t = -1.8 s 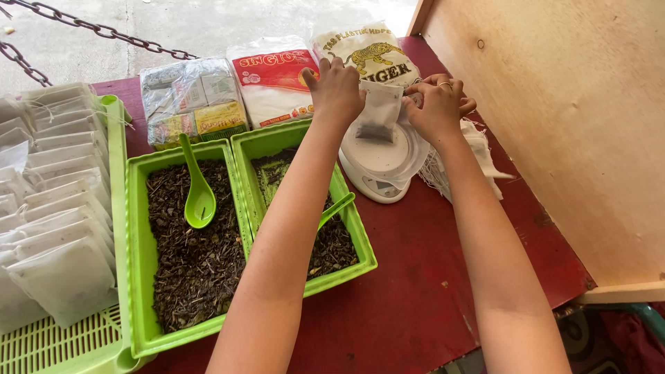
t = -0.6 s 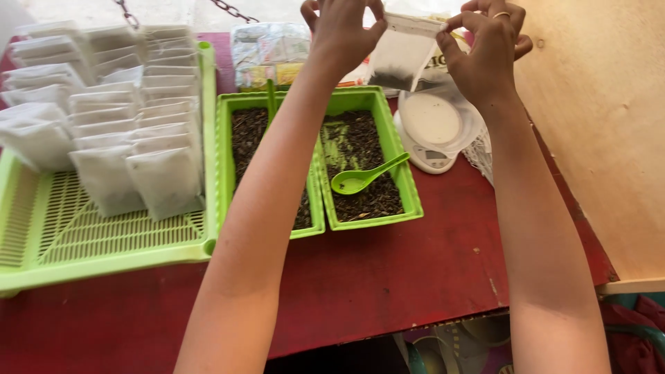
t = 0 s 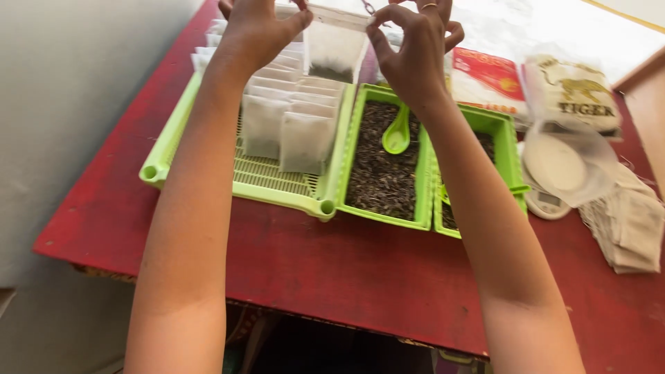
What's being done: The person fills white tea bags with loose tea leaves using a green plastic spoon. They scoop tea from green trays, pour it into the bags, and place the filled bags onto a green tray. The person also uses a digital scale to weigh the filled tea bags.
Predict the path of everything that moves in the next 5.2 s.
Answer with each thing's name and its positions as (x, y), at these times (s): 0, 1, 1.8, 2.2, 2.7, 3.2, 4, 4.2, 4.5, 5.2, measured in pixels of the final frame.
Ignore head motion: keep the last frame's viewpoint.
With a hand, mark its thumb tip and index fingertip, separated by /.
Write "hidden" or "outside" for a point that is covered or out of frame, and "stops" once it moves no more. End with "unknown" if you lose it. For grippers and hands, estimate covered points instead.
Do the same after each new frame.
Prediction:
filled white tea bag: (335, 47) (221, 88) stops
white drawstring tea bag: hidden hidden hidden hidden hidden (639, 210) outside (653, 96) (541, 67) (433, 109)
left hand: (309, 17)/(305, 15) (183, 65)/(193, 56) (506, 88)/(511, 89) (621, 161)/(623, 162) (620, 179)/(628, 174) (636, 183)/(633, 181) (649, 125)/(648, 130) (616, 93)/(617, 98) (521, 64)/(522, 67) (436, 89)/(433, 85)
right hand: (375, 34)/(371, 28) (249, 79)/(248, 69) (533, 107)/(527, 104) (662, 175)/(653, 172) (658, 190)/(651, 193) (644, 194)/(644, 193) outside outside (565, 78)/(566, 77) (457, 117)/(466, 89)

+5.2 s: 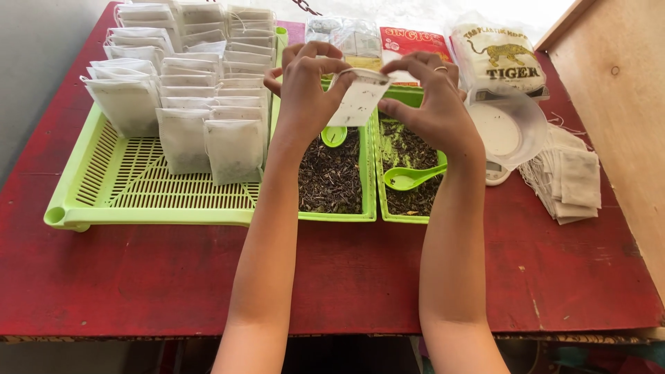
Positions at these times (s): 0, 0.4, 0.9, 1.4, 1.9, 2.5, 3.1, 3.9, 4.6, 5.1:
white drawstring tea bag: (356, 98) (360, 107) (362, 117) (377, 126) (366, 115) (366, 117) (365, 122) (357, 113) (364, 115) (364, 114)
green plastic spoon: (418, 176) (418, 176) (418, 176) (418, 176) (418, 176) (418, 176) (418, 176) (418, 176) (419, 169) (403, 139)
left hand: (356, 75)/(352, 72) (354, 91)/(354, 82) (357, 95)/(361, 101) (372, 119)/(368, 78) (361, 99)/(355, 97) (373, 107)/(363, 91) (372, 104)/(360, 95) (345, 125)/(352, 120) (351, 135)/(354, 116) (355, 130)/(355, 115)
right hand: (379, 102)/(384, 72) (383, 95)/(384, 90) (374, 107)/(367, 81) (372, 103)/(385, 105) (404, 76)/(383, 83) (374, 106)/(388, 107) (374, 109)/(388, 108) (417, 126)/(411, 117) (444, 150)/(441, 151) (397, 116)/(413, 113)

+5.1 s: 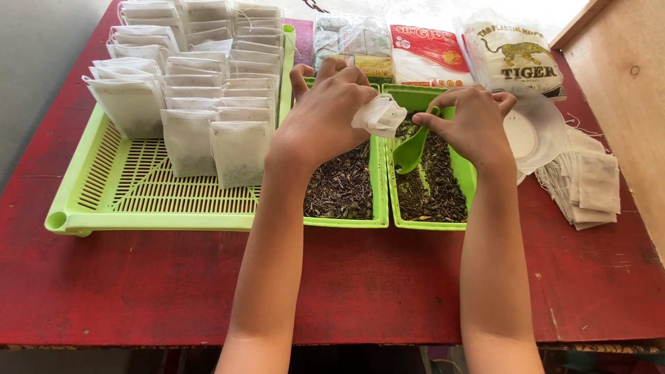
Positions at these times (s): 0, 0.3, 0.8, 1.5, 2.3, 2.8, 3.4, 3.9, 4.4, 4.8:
white drawstring tea bag: (377, 117) (377, 117) (379, 122) (380, 128) (374, 151) (376, 141) (363, 112) (355, 101) (357, 114) (353, 112)
green plastic spoon: (416, 142) (422, 150) (422, 162) (449, 165) (443, 128) (441, 111) (415, 82) (434, 108) (428, 100) (429, 113)
left hand: (368, 135)/(368, 118) (367, 130)/(363, 122) (373, 132)/(369, 125) (366, 136)/(364, 140) (364, 168)/(360, 152) (376, 162)/(363, 147) (377, 130)/(359, 118) (358, 116)/(342, 115) (357, 133)/(344, 124) (331, 127)/(336, 127)
right hand: (409, 119)/(426, 115) (430, 122)/(449, 135) (428, 147)/(431, 145) (470, 128)/(467, 146) (483, 84)/(471, 102) (487, 73)/(487, 109) (450, 89)/(452, 84) (492, 81)/(490, 108) (471, 81)/(473, 91) (475, 89)/(476, 101)

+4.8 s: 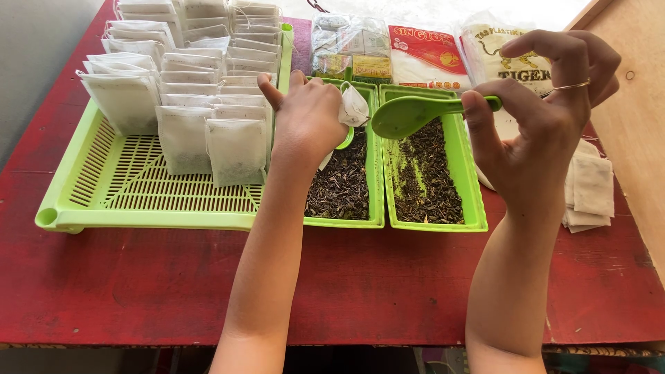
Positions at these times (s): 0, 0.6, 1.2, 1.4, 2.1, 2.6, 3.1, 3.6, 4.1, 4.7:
white drawstring tea bag: (350, 111) (364, 110) (362, 109) (363, 113) (378, 127) (373, 129) (368, 136) (371, 150) (369, 129) (362, 106)
green plastic spoon: (425, 110) (418, 127) (442, 103) (448, 129) (426, 187) (425, 186) (444, 163) (438, 129) (428, 97) (452, 119)
left hand: (327, 126)/(332, 125) (344, 128)/(349, 123) (340, 128)/(346, 126) (341, 128)/(346, 131) (380, 149)/(365, 134) (372, 146)/(359, 132) (365, 156)/(348, 150) (366, 176)/(352, 157) (390, 152)/(362, 146) (380, 126)/(349, 122)
right hand: (471, 88)/(472, 101) (480, 86)/(467, 115) (498, 70)/(492, 98) (454, 108)/(467, 101) (429, 159)/(439, 163) (443, 149)/(441, 169) (476, 117)/(471, 136) (488, 85)/(502, 124) (475, 72)/(473, 94) (496, 82)/(506, 91)

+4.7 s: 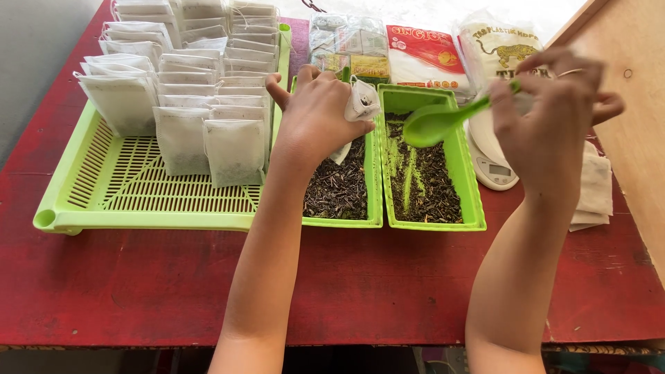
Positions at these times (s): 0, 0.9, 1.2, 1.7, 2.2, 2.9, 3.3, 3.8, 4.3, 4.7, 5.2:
white drawstring tea bag: (359, 106) (357, 104) (372, 102) (388, 90) (401, 102) (413, 76) (422, 80) (417, 66) (407, 86) (411, 83) (407, 88)
green plastic spoon: (449, 118) (430, 190) stops
left hand: (378, 125)/(346, 122) (374, 120)/(344, 117) (394, 115)/(360, 114) (412, 120)/(364, 105) (395, 117)/(379, 96) (380, 104)/(378, 104) (390, 121)/(386, 113) (379, 115)/(379, 113) (397, 105)/(380, 108) (399, 137)/(379, 126) (409, 139)/(405, 104)
right hand: (493, 81)/(503, 90) (484, 169)/(488, 180) (408, 156)/(409, 133) (408, 95)/(412, 91) (426, 83)/(423, 80) (394, 128)/(398, 118) (400, 126)/(400, 113) (399, 116)/(401, 106) (416, 114)/(408, 98) (417, 107)/(412, 84) (411, 111)/(408, 94)

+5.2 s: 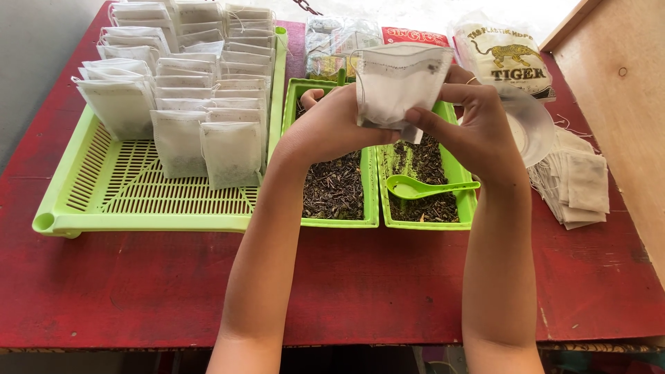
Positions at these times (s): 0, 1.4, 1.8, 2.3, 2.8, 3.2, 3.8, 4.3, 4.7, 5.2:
white drawstring tea bag: (400, 89) (393, 127) (394, 123) (394, 122) (394, 128) (394, 132) (389, 128) (365, 125) stops
green plastic spoon: (425, 188) (425, 188) (425, 188) (425, 188) (425, 188) (425, 188) (425, 188) (425, 188) (422, 174) (414, 135)
left hand: (403, 139)/(398, 105) (391, 103)/(389, 103) (402, 116)/(370, 80) (386, 100)/(381, 98) (400, 117)/(393, 105) (400, 115)/(399, 108) (383, 153)/(367, 158) (328, 145)/(338, 149) (328, 146)/(338, 148) (338, 136)/(341, 140)
right hand: (404, 111)/(401, 94) (435, 93)/(405, 95) (408, 107)/(413, 99) (412, 111)/(428, 102) (405, 118)/(412, 111) (413, 115)/(420, 111) (420, 128)/(422, 112) (446, 188)/(442, 180) (441, 177)/(448, 169) (425, 121)/(435, 116)

